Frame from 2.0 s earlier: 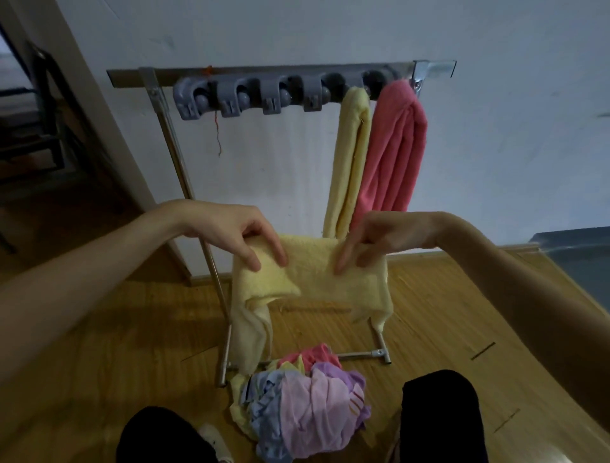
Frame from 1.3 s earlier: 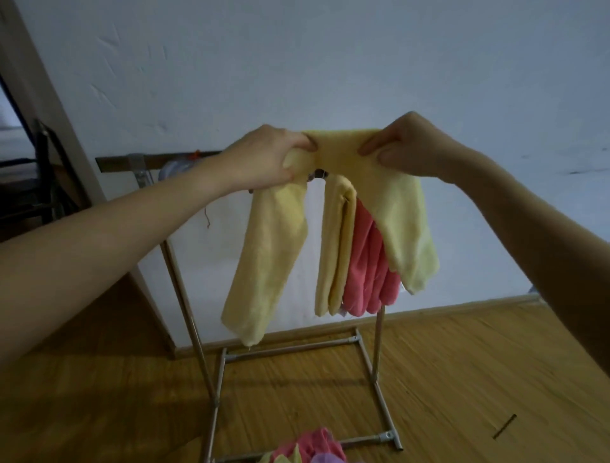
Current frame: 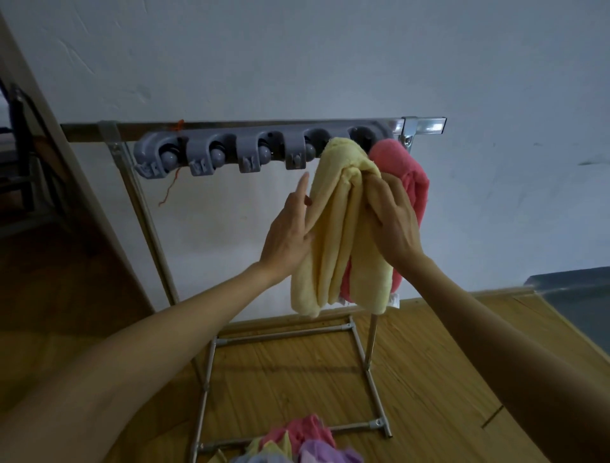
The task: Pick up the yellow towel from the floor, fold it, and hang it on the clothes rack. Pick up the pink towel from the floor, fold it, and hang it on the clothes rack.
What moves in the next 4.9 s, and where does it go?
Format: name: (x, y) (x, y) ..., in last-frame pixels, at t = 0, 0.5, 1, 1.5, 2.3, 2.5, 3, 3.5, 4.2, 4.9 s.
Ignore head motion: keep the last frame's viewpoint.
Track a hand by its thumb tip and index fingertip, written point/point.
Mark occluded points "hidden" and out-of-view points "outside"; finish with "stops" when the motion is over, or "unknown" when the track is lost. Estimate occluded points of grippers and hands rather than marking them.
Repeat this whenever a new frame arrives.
yellow towel: (343, 205) (348, 202) (362, 215) (339, 214) (312, 214) (315, 208) (329, 220) (334, 241) stops
light pink towel with stripes: outside outside outside outside outside outside outside outside outside (275, 451)
left hand: (318, 221)/(309, 175) (293, 225)/(279, 228) (359, 243)/(326, 229) (287, 227)/(279, 219) (282, 218)/(277, 211) (285, 226)/(281, 217) (330, 260)/(317, 243) (276, 375)/(278, 357) outside outside
right hand: (368, 200)/(368, 174) (371, 209)/(379, 191) (371, 228)/(379, 221) (349, 242)/(355, 240) (314, 255)/(313, 252) (330, 260)/(326, 266) (340, 264)/(339, 271) (327, 374)/(328, 362) outside outside

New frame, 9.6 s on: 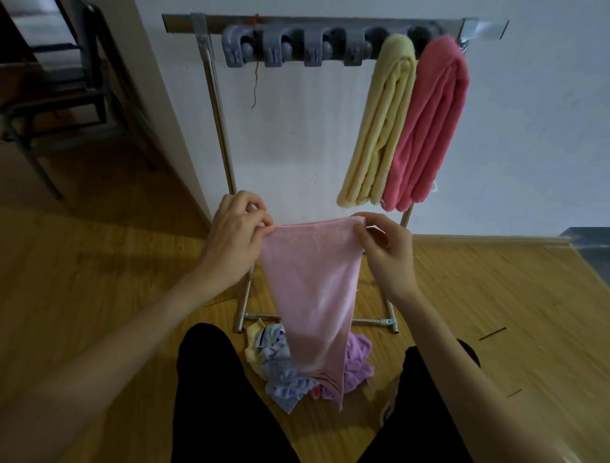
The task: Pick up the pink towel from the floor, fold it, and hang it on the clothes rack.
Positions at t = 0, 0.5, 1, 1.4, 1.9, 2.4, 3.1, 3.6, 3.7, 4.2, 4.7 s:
light pink towel with stripes: (315, 296) (315, 295) (319, 300) (322, 293) (312, 298) (317, 283) (321, 257) (337, 252) (333, 264) (300, 285) (292, 293)
left hand: (268, 227)/(268, 224) (290, 271)/(305, 279) (299, 279)/(296, 276) (317, 247)/(313, 246) (339, 214)/(338, 209) (343, 192)/(331, 191) (308, 277)/(305, 246) (310, 285)/(306, 290) (308, 271)/(295, 281) (321, 250)/(306, 256) (312, 250)/(308, 258)
right hand: (359, 225)/(351, 218) (355, 213)/(344, 209) (352, 216)/(342, 212) (345, 215)/(341, 210) (339, 218)/(337, 208) (341, 208)/(339, 190) (338, 167)/(335, 153) (405, 180)/(406, 174) (407, 215)/(415, 208) (354, 329)/(358, 309) (316, 288)/(311, 284)

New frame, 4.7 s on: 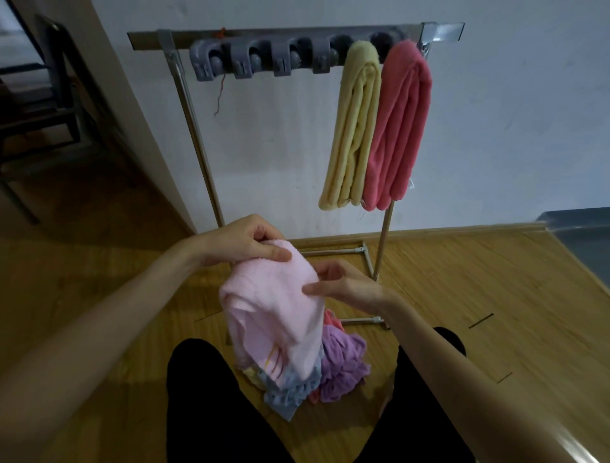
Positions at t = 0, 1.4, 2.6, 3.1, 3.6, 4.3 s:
light pink towel with stripes: (276, 301) (302, 78) (320, 136) (321, 131) (316, 119) (319, 130)
left hand: (293, 256)/(289, 265) (266, 45)/(286, 16) (313, 129)/(319, 98) (317, 139)/(296, 118) (298, 74)/(304, 74) (311, 148)/(302, 144)
right hand: (300, 293)/(296, 290) (348, 57)/(341, 33) (331, 125)/(343, 97) (324, 125)/(344, 105) (340, 70)/(332, 86) (329, 116)/(330, 120)

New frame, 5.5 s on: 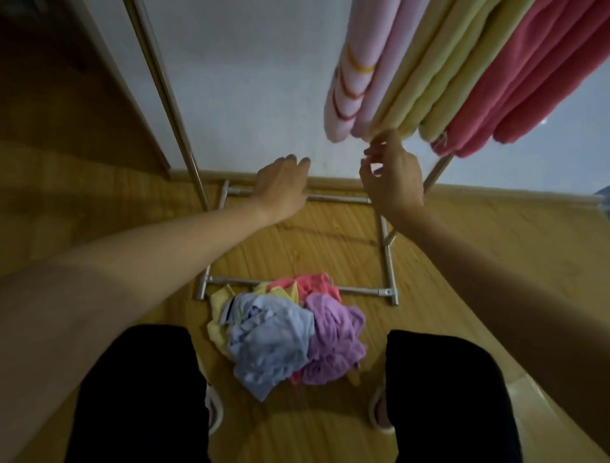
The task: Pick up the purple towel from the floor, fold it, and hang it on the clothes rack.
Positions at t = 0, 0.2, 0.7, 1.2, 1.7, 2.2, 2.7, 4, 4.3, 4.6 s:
purple towel: (334, 339) (334, 339) (334, 339) (335, 330) (333, 331) (344, 351) (301, 352) (358, 361) (336, 368) (319, 376)
left hand: (305, 180)/(306, 161) (277, 247)/(278, 232) (298, 307)/(301, 302) (322, 296)/(317, 300) (336, 297)/(340, 296) (383, 322)/(394, 324) (257, 243)/(268, 251) (326, 408)/(339, 369) (291, 345)/(300, 355) (238, 298)/(260, 301)
right hand: (367, 160)/(375, 144) (348, 243)/(352, 227) (334, 331)/(335, 318) (323, 335)/(330, 320) (353, 326)/(354, 293) (369, 342)/(356, 328) (370, 378)/(382, 381) (454, 249)/(509, 319) (490, 244)/(497, 256) (443, 310)/(418, 289)

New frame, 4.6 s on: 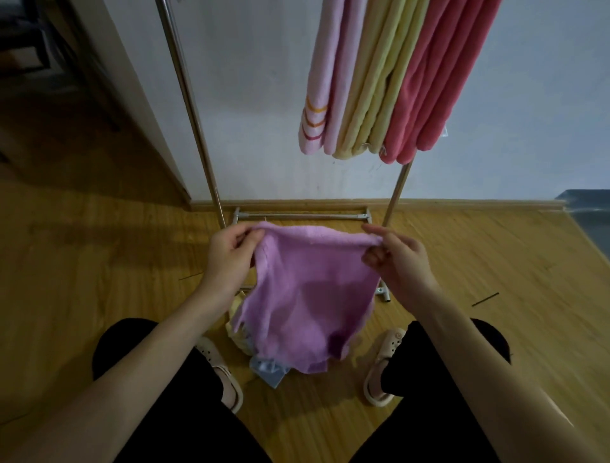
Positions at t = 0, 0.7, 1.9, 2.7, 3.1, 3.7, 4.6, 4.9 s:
purple towel: (310, 291) (291, 291) (290, 275) (320, 232) (328, 231) (326, 258) (333, 245) (340, 235)
left hand: (260, 229)/(272, 225) (259, 200)/(275, 199) (222, 185)/(236, 186) (257, 90)/(269, 108) (276, 129)/(332, 108) (295, 189)/(336, 190) (359, 128)/(348, 128) (370, 110)/(347, 119)
right hand: (379, 240)/(364, 230) (307, 283)/(304, 272) (305, 252)/(307, 258) (407, 111)/(409, 102) (404, 105)/(389, 92) (370, 117)/(351, 102) (368, 120)/(360, 108) (372, 110)/(361, 98)

